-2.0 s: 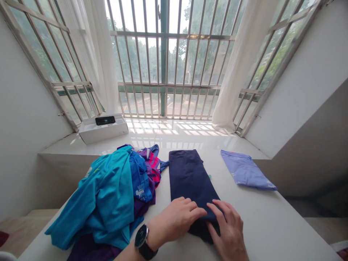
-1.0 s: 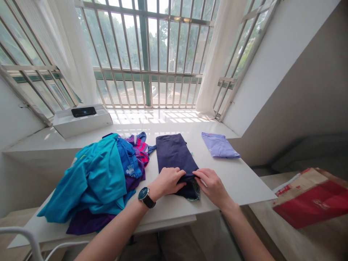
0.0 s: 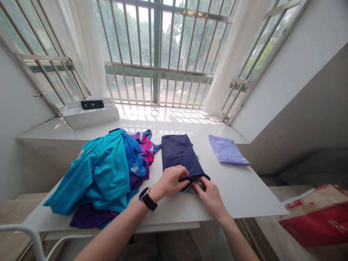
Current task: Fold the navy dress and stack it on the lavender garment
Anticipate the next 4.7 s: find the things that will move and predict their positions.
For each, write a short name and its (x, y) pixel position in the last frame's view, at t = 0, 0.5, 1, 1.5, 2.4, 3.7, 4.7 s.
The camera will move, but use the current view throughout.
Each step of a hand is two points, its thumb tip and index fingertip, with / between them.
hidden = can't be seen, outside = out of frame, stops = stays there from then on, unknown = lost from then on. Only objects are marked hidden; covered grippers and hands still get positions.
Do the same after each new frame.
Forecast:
left hand: (187, 182)/(187, 179) (183, 194)/(187, 193) (185, 198)/(184, 196) (184, 194)/(191, 188) (183, 176)/(183, 176) (172, 158)/(171, 158) (182, 169)/(183, 157)
right hand: (194, 183)/(194, 184) (204, 186)/(205, 173) (200, 196)/(196, 190) (200, 197)/(196, 193) (193, 173)/(194, 176) (190, 158)/(195, 162) (191, 157)/(196, 163)

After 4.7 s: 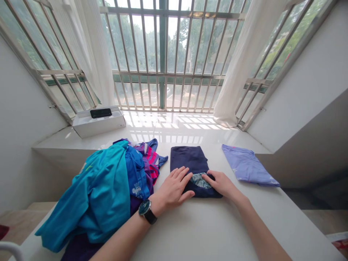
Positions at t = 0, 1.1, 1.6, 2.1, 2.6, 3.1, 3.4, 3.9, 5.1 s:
navy dress: (191, 170) (197, 182) (200, 184) (202, 191) (201, 189) (196, 186) (196, 183) (195, 180) (193, 173)
left hand: (192, 191)/(192, 174) (186, 185)/(186, 172) (193, 191)/(182, 187) (198, 217)/(199, 207) (200, 207)/(201, 189) (202, 200)/(197, 182) (204, 220)/(201, 193) (198, 211)/(197, 196) (188, 193)/(190, 189)
right hand: (202, 174)/(208, 182) (211, 171)/(212, 176) (210, 171)/(206, 167) (204, 173)/(204, 173) (200, 171)/(198, 165) (200, 173)/(202, 162) (197, 172)/(198, 160) (198, 171)/(195, 161) (198, 185)/(197, 186)

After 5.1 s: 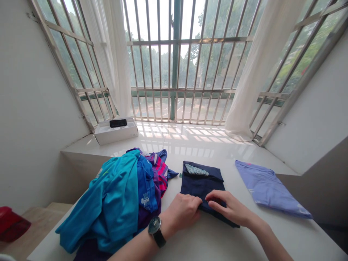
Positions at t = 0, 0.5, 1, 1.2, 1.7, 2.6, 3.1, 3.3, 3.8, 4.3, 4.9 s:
left hand: (198, 211)/(200, 207) (198, 201)/(199, 189) (194, 200)/(193, 193) (193, 195)/(189, 192) (188, 192)/(178, 200) (182, 185)/(183, 187) (180, 182)/(181, 185) (188, 186)/(187, 187) (192, 191)/(190, 190) (189, 185)/(187, 186) (188, 185)/(187, 187)
right hand: (209, 204)/(207, 204) (218, 208)/(217, 209) (216, 198)/(217, 198) (215, 195)/(220, 201) (215, 190)/(222, 201) (217, 190)/(217, 191) (218, 186)/(220, 191) (217, 186)/(220, 190) (219, 187)/(214, 185) (214, 193)/(212, 185) (215, 187)/(218, 193)

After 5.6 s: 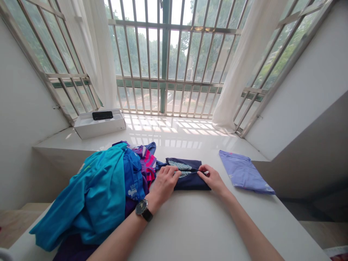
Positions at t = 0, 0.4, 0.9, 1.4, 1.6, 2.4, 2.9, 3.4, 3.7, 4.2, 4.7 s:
navy dress: (187, 174) (185, 180) (186, 193) (185, 195) (185, 194) (186, 187) (186, 187) (185, 187) (186, 187) (190, 193) (191, 194)
left hand: (175, 177)/(181, 176) (183, 182)/(181, 178) (184, 192)/(185, 175) (190, 195)/(186, 177) (188, 196)/(186, 178) (180, 183)/(187, 181) (179, 180)/(179, 182) (179, 180)/(178, 183) (179, 183)/(182, 184) (194, 216)/(192, 183) (182, 203)/(191, 186)
right hand: (198, 171)/(199, 171) (195, 187)/(198, 192) (193, 177)/(192, 173) (194, 175)/(194, 179) (195, 176)/(198, 181) (188, 181)/(183, 173) (191, 180)/(188, 180) (190, 182)/(189, 185) (190, 181)/(190, 184) (192, 185)/(192, 189) (194, 185)/(193, 188)

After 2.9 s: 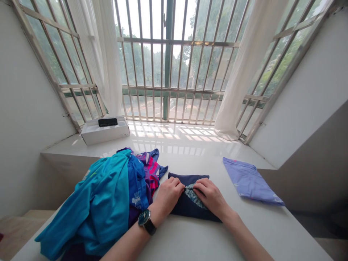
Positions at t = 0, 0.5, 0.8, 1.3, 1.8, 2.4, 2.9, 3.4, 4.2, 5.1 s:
navy dress: (190, 196) (189, 196) (190, 196) (194, 203) (195, 203) (196, 198) (186, 188) (191, 190) (254, 169) (247, 178)
left hand: (183, 188)/(183, 190) (183, 189)/(182, 192) (183, 191)/(186, 192) (200, 228)/(196, 192) (186, 214)/(195, 195) (180, 200)/(190, 189) (182, 185)/(184, 181) (187, 199)/(188, 185) (251, 179)/(251, 169) (249, 186)/(245, 174)
right hand: (195, 188)/(192, 189) (194, 191)/(193, 194) (194, 190)/(194, 193) (196, 194)/(196, 198) (198, 194)/(198, 197) (219, 174)/(208, 171) (207, 186)/(196, 178) (197, 189)/(190, 183) (256, 168)/(257, 169) (252, 175)/(261, 172)

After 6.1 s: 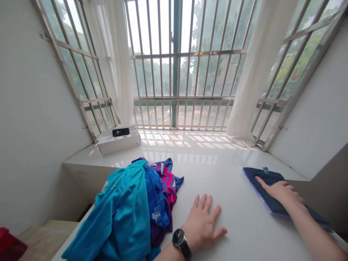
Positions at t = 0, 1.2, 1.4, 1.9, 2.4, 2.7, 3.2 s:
purple jersey with pink stripes: (167, 186) (167, 186) (167, 186) (168, 180) (192, 209) (220, 207) (216, 220)
left hand: (231, 232)/(222, 207) (213, 219)/(211, 204) (185, 195)/(185, 182) (175, 188)/(179, 187) (237, 238)/(240, 234) (214, 210)/(218, 208) (176, 180)/(175, 172)
right hand: (259, 173)/(284, 178) (265, 184)/(278, 184) (268, 184)/(279, 182) (248, 183)/(243, 180) (201, 199)/(199, 200) (232, 184)/(227, 184) (272, 188)/(264, 176)

